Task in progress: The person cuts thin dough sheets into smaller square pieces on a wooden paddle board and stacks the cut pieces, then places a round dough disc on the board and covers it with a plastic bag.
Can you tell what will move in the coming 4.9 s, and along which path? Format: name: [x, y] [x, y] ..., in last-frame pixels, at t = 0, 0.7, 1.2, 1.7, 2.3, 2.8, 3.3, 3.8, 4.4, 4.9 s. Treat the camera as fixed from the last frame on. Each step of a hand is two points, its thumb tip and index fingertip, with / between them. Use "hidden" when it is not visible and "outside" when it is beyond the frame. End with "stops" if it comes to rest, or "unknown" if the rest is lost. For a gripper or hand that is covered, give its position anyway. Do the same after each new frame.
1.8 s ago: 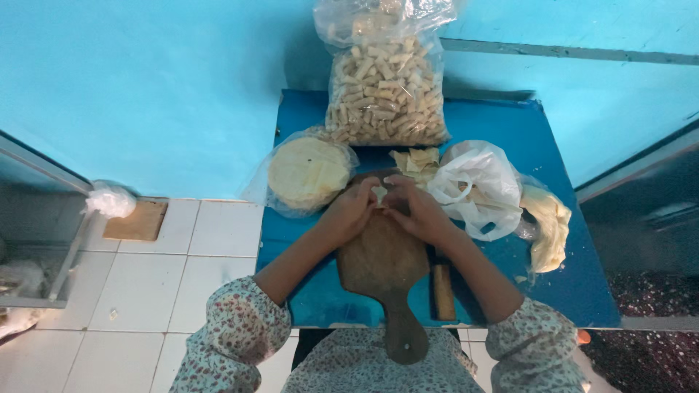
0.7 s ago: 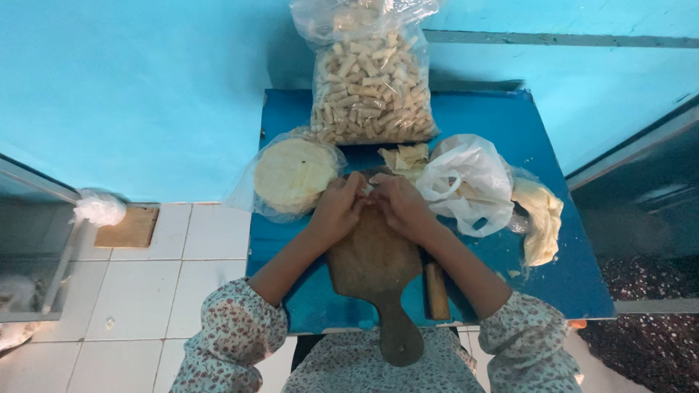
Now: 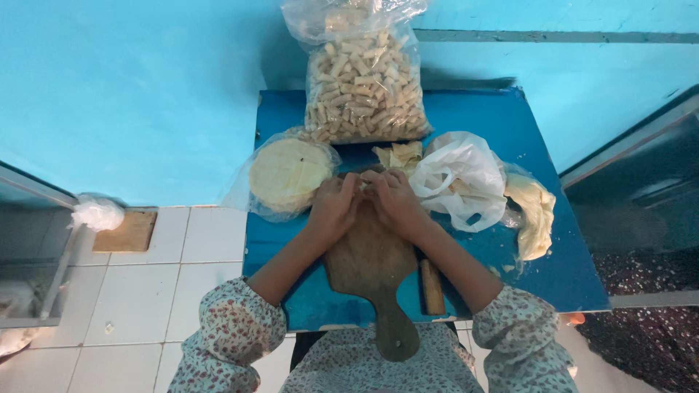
small rolled pastry: [364, 186] [355, 178] outside hidden hidden hidden hidden hidden hidden hidden
wedge-shaped dough sheet: hidden hidden hidden hidden [351, 191] [353, 218] stops
thin dough wrapper: hidden hidden hidden hidden hidden hidden hidden [401, 255] [419, 262] [423, 270]
left hand: [359, 195]/[357, 183] [338, 187]/[331, 176] [326, 181]/[312, 165] [312, 166]/[307, 165] [348, 202]/[340, 181] [319, 196]/[319, 179] [294, 161]/[291, 161] [400, 277]/[392, 260] [409, 280]/[406, 265] [415, 269]/[415, 264]
right hand: [369, 196]/[367, 178] [359, 183]/[356, 143] [365, 6]/outside [376, 13]/outside [373, 187]/[375, 151] [405, 217]/[396, 195] [414, 240]/[409, 217] [413, 269]/[433, 232] [418, 275]/[440, 240] [428, 269]/[446, 237]

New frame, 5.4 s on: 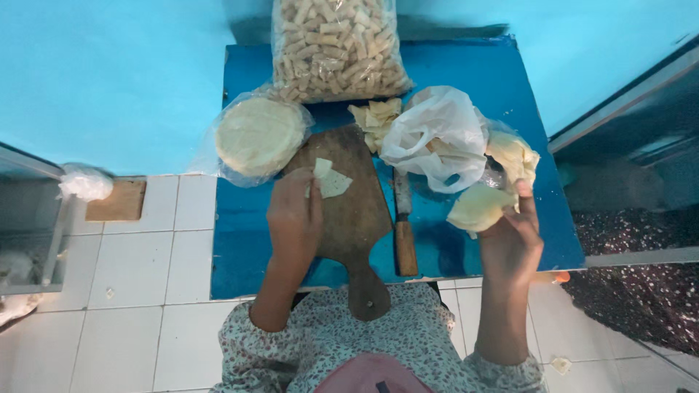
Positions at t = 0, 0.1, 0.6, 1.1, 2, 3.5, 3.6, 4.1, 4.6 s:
wedge-shaped dough sheet: [321, 169] [324, 174] [329, 194] [317, 188] stops
wedge-shaped dough sheet: hidden hidden hidden hidden [330, 210] [316, 202] stops
thin dough wrapper: [478, 209] [481, 214] [444, 232] [396, 242] [327, 253] [318, 247] [313, 245] [333, 243] [351, 235]
left hand: [316, 187]/[311, 180] [330, 203]/[330, 187] [341, 212]/[336, 210] [383, 245]/[382, 236] [331, 217]/[317, 191] [284, 219]/[277, 209] [283, 229]/[276, 223] [321, 252]/[303, 236] [312, 251]/[306, 249]
right hand: [513, 213]/[519, 181] [513, 220]/[520, 188] [469, 233]/[478, 202] [404, 243]/[420, 210] [352, 209]/[357, 182] [321, 257]/[315, 223] [314, 271]/[309, 236] [348, 237]/[352, 209] [363, 236]/[370, 201]

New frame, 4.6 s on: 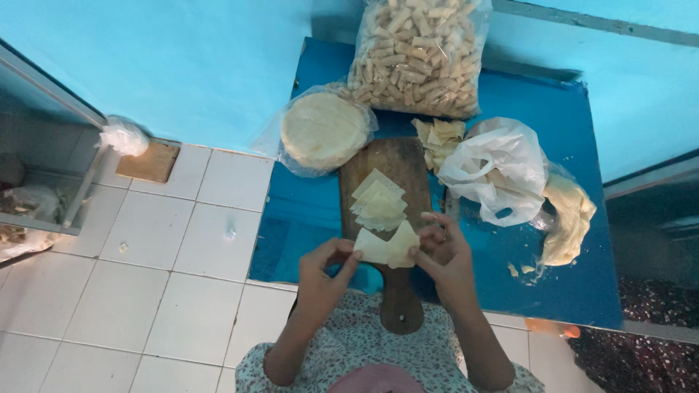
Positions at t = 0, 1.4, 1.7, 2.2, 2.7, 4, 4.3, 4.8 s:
wedge-shaped dough sheet: [370, 246] [377, 227] [385, 226] stops
left hand: [358, 254]/[352, 251] [379, 254]/[376, 244] [384, 254]/[372, 226] [380, 259]/[374, 232] [375, 251]/[365, 236] stops
right hand: [412, 250]/[424, 217] [407, 238]/[419, 207] [412, 246]/[431, 207] [404, 241]/[424, 210] [393, 222]/[386, 199] [544, 303]/[530, 271] [562, 290]/[549, 264] [559, 303]/[546, 279]

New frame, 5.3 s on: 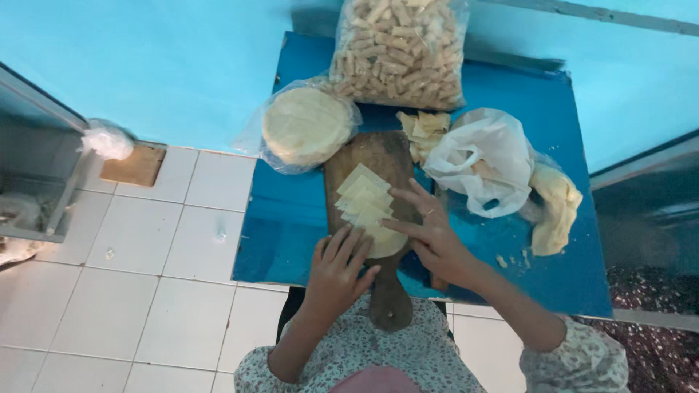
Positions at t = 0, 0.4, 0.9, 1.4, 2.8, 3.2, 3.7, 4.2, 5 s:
right hand: [416, 238]/[384, 226] [401, 224]/[379, 202] [400, 232]/[367, 212] [394, 222]/[365, 193] [553, 292]/[522, 255] [550, 281]/[526, 259] [399, 234]/[369, 223] [403, 234]/[369, 217] [388, 176]/[355, 156]

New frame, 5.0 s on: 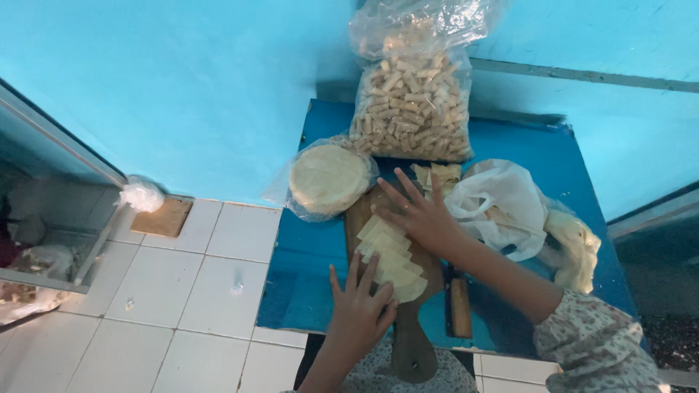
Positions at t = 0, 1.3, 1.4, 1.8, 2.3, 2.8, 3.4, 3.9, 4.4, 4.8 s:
white plastic spoon: hidden hidden hidden hidden hidden [517, 216] [431, 271] [418, 285] [525, 221] hidden
left hand: [393, 301]/[385, 295] [390, 306]/[378, 276] [390, 305]/[378, 275] [391, 306]/[378, 278] [387, 301]/[375, 277] [385, 300]/[369, 287] [381, 293]/[376, 285] [381, 290]/[372, 274] [388, 298]/[374, 272] [396, 292]/[389, 278]
right hand: [405, 223]/[374, 205] [530, 221]/[540, 194] [538, 217]/[545, 193] [505, 224]/[526, 202] [529, 212]/[525, 185] [546, 210]/[560, 193] [478, 267]/[484, 245] [460, 293]/[463, 287] [565, 229]/[591, 210] [422, 288]/[430, 260]

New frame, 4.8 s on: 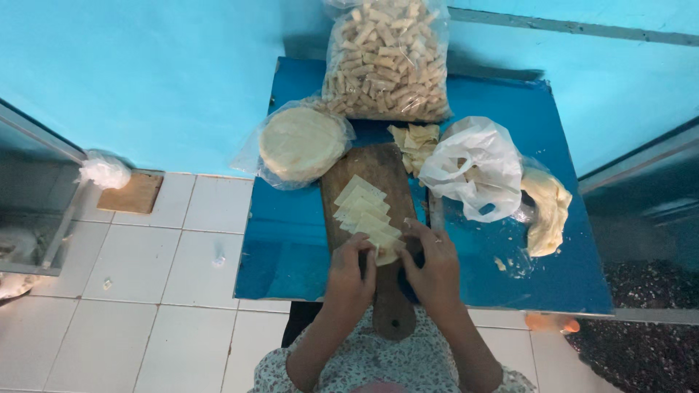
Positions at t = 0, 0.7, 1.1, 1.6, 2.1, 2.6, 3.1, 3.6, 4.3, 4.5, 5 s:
thin dough wrapper: [383, 248] [381, 248] [383, 249] [381, 247] [380, 244] [379, 241] [375, 236] [371, 230] [366, 225] [359, 224] [387, 139]
left hand: [375, 256]/[367, 242] [372, 258]/[368, 236] [375, 259]/[372, 238] [379, 265]/[378, 238] [377, 259]/[376, 237] [372, 252]/[370, 230] [371, 252]/[370, 246] [370, 250]/[371, 242] [366, 238]/[364, 232] [358, 236]/[355, 217] [360, 239]/[347, 212]
right hand: [400, 251]/[408, 223] [390, 251]/[401, 223] [390, 265]/[393, 244] [393, 263]/[389, 233] [393, 254]/[389, 220] [392, 257]/[386, 232] [394, 243]/[379, 211] [383, 245]/[373, 221] [383, 240]/[374, 227] [378, 235]/[367, 217] [396, 138]/[399, 101]

